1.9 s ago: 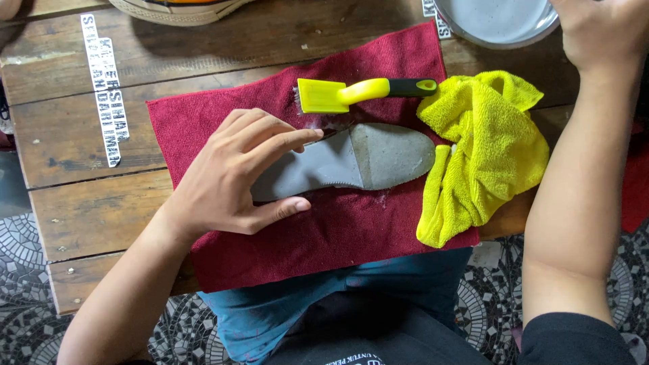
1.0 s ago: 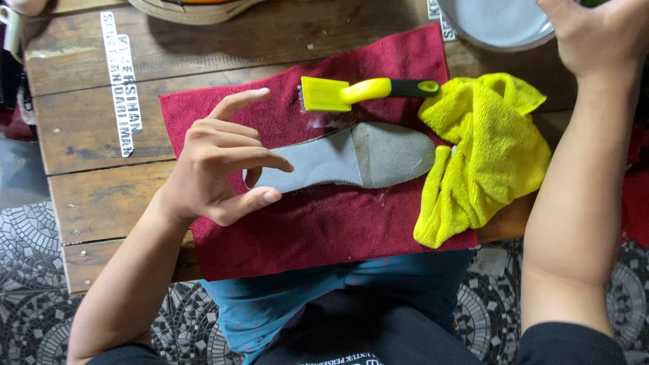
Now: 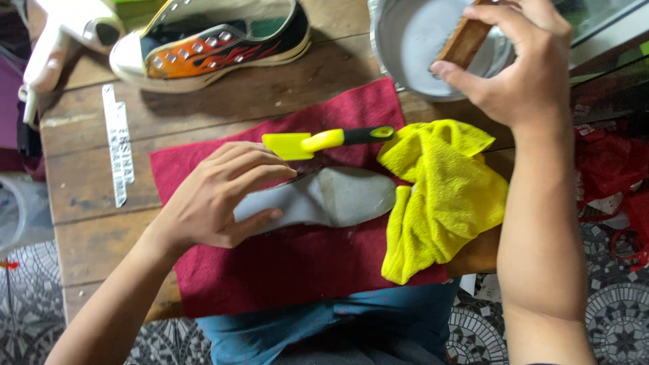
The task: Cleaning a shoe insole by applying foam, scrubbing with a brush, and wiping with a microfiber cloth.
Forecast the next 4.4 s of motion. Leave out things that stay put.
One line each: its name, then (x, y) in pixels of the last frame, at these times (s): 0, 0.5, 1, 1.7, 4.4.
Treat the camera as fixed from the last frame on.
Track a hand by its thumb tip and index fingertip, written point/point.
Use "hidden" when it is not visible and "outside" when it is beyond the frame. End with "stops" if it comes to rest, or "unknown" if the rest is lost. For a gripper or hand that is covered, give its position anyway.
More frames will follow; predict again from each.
wooden scrub brush: (464, 39) (452, 48) (452, 51) (465, 44) (415, 67)
left hand: (285, 214)/(294, 175) (215, 206)/(239, 174) (230, 218)/(253, 182) (234, 217)/(252, 184) (211, 221)/(201, 205)
right hand: (432, 62)/(468, 15) (428, 66)/(450, 27) (430, 71)/(454, 37) (435, 52)/(464, 22) (450, 75)/(425, 52)

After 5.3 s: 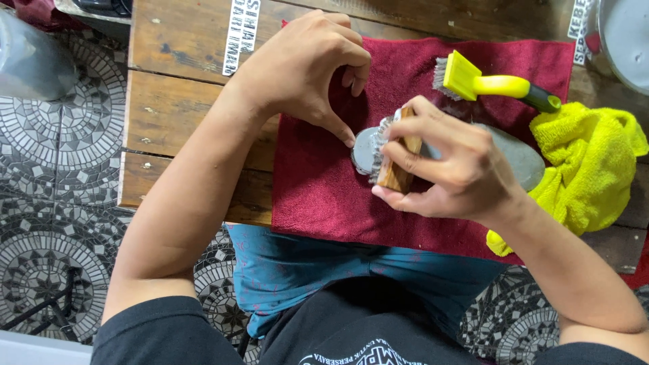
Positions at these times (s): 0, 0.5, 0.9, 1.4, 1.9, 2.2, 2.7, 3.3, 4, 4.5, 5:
wooden scrub brush: (396, 152) (378, 140) (407, 149) (415, 142) (398, 155) (417, 170) (419, 135) (381, 148) (386, 155) (423, 129) (399, 159)
left hand: (354, 155)/(348, 94) (357, 154)/(348, 94) (354, 155)/(349, 94) (351, 153)/(349, 92) (355, 153)/(349, 94) (352, 154)/(354, 97) (352, 153)/(353, 96) (347, 146)/(352, 99) (360, 161)/(362, 127) (352, 175)/(367, 130) (359, 169)/(364, 130)
right hand: (368, 183)/(388, 153) (346, 176)/(368, 149) (380, 197)/(385, 138) (358, 171)/(405, 115) (356, 160)/(385, 137) (381, 176)/(409, 152) (388, 141)/(407, 115) (349, 165)/(370, 136) (354, 169)/(375, 143) (393, 135)/(415, 112) (363, 169)/(385, 145)

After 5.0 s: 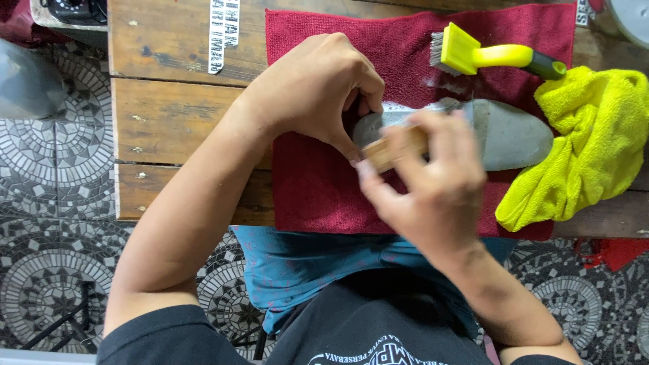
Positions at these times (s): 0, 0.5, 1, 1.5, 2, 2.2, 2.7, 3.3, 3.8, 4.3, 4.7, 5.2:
wooden scrub brush: (402, 145) (409, 108) (448, 129) (405, 152) (459, 114) (407, 154) (388, 123) (398, 136) (463, 143) (423, 134) (420, 132) (501, 119)
left hand: (361, 160)/(362, 119) (356, 167)/(362, 119) (356, 171)/(366, 117) (358, 166)/(364, 119) (363, 169)/(359, 117) (368, 167)/(361, 116) (352, 156)/(361, 125) (367, 173)/(355, 112) (368, 170)/(357, 116) (363, 160)/(359, 115) (360, 159)/(357, 116) (372, 172)/(359, 115)
right hand: (365, 159)/(386, 132) (377, 124)/(393, 96) (414, 133)/(440, 118) (371, 161)/(389, 139) (421, 121)/(439, 99) (374, 166)/(392, 144) (361, 139)/(380, 114) (368, 149)/(386, 122) (422, 148)/(448, 139) (389, 144)/(407, 123) (383, 147)/(406, 120) (461, 126)/(489, 111)

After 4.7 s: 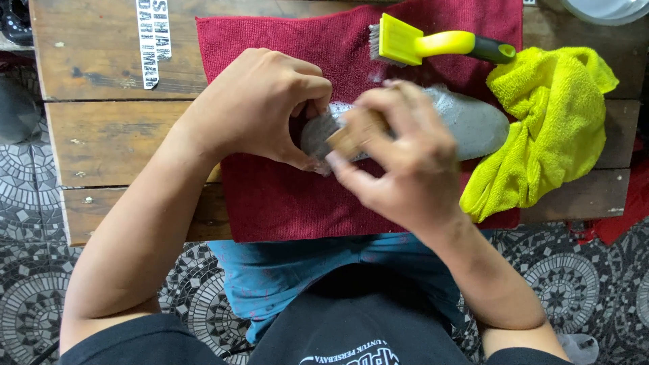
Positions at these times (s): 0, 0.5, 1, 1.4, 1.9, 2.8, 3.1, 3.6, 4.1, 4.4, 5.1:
wooden scrub brush: (365, 130) (447, 109) (420, 144) (377, 137) (367, 100) (353, 155) (384, 153) (450, 114) (422, 136) (386, 137) (316, 139)
left hand: (314, 162)/(304, 119) (328, 174)/(306, 118) (327, 174)/(302, 118) (314, 167)/(305, 117) (305, 180)/(306, 121) (305, 176)/(309, 114) (307, 181)/(309, 116) (320, 176)/(306, 115) (316, 175)/(306, 114) (316, 175)/(307, 113) (289, 155)/(279, 106)
right hand: (332, 148)/(348, 119) (411, 118)/(435, 101) (382, 158)/(405, 150) (338, 161)/(355, 134) (331, 127)/(351, 88) (315, 178)/(332, 151) (341, 172)/(362, 146) (410, 121)/(445, 102) (379, 148)/(402, 125) (346, 149)/(366, 126) (290, 162)/(297, 141)

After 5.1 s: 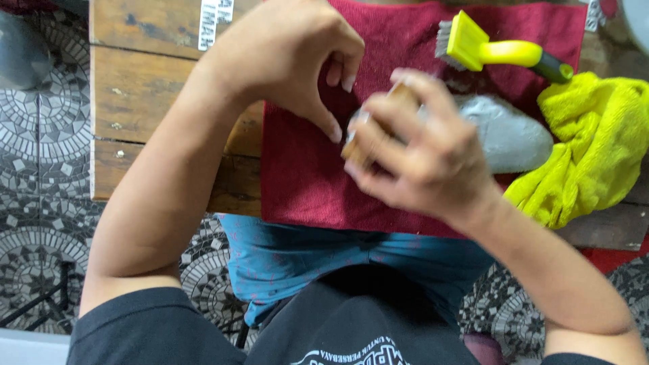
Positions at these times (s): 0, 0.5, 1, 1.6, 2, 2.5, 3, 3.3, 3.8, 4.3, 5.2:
wooden scrub brush: (379, 126) (356, 140) (370, 154) (383, 130) (460, 110) (465, 130) (456, 135) (496, 134) (520, 124) (512, 149) (533, 143)
left hand: (336, 140)/(338, 88) (334, 121)/(337, 92) (339, 137)/(334, 89) (335, 135)/(338, 91) (348, 174)/(372, 99) (365, 162)/(377, 103) (365, 160)/(373, 105) (366, 157)/(377, 99) (363, 159)/(385, 103) (364, 159)/(379, 103) (366, 160)/(378, 102)
right hand: (345, 145)/(360, 125) (325, 171)/(336, 145) (337, 182)/(351, 158) (351, 149)/(367, 136) (424, 112)/(450, 96) (424, 126)/(445, 128) (414, 137)/(439, 132) (454, 138)/(475, 135) (481, 123)/(510, 116) (465, 150)/(492, 144) (482, 151)/(508, 139)

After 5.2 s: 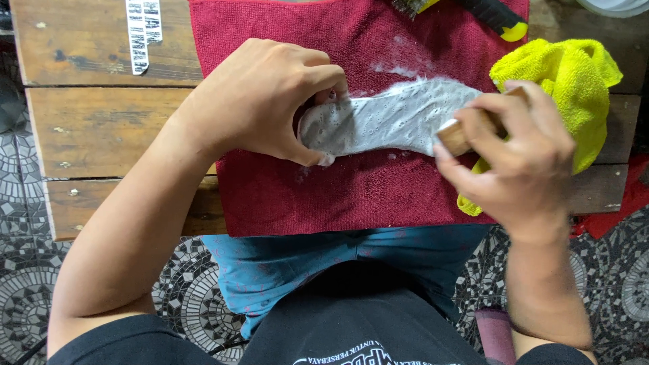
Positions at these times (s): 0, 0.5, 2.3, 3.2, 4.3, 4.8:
wooden scrub brush: (481, 123) (404, 125) (305, 33) stops
yellow brush with black grip: (464, 4) (464, 4) outside (407, 120) (364, 144) (359, 140)
left hand: (322, 162)/(323, 103) (320, 162)/(325, 104) (318, 175)/(328, 122) (284, 138)/(302, 125) (289, 150)/(290, 124) (289, 150)/(292, 122)
right hand: (438, 136)/(459, 120) (352, 141)/(384, 111) outside (431, 118)/(415, 92) (363, 153)/(363, 130) (360, 149)/(359, 127)

